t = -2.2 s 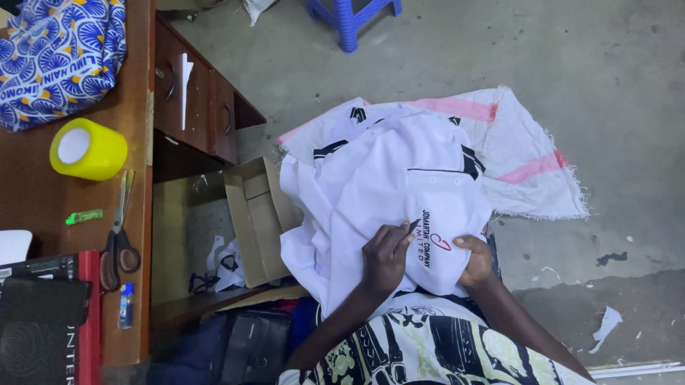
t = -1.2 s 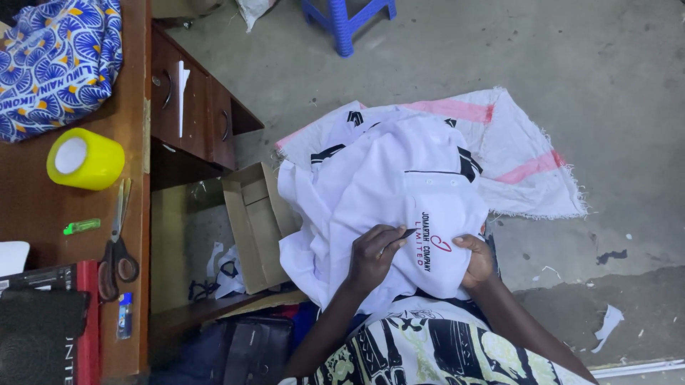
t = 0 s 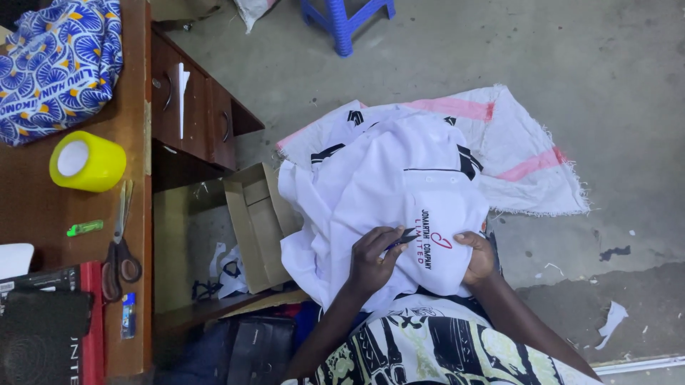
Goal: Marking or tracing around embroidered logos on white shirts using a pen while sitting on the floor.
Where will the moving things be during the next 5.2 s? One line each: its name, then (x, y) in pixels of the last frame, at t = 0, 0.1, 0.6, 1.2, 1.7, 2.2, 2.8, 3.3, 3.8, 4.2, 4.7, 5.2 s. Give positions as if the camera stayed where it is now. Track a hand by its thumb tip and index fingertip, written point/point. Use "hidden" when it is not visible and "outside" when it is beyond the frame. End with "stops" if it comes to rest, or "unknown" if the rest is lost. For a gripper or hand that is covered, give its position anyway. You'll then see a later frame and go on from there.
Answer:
right hand: (460, 238)/(441, 227) (461, 238)/(441, 227) (459, 238)/(441, 231) (457, 239)/(440, 233) (450, 252)/(445, 246) (455, 246)/(448, 243) (451, 249)/(444, 245) (455, 249)/(448, 246) (458, 242)/(453, 238) (455, 245)/(449, 241) (457, 247)/(451, 238) (457, 236)/(448, 239)

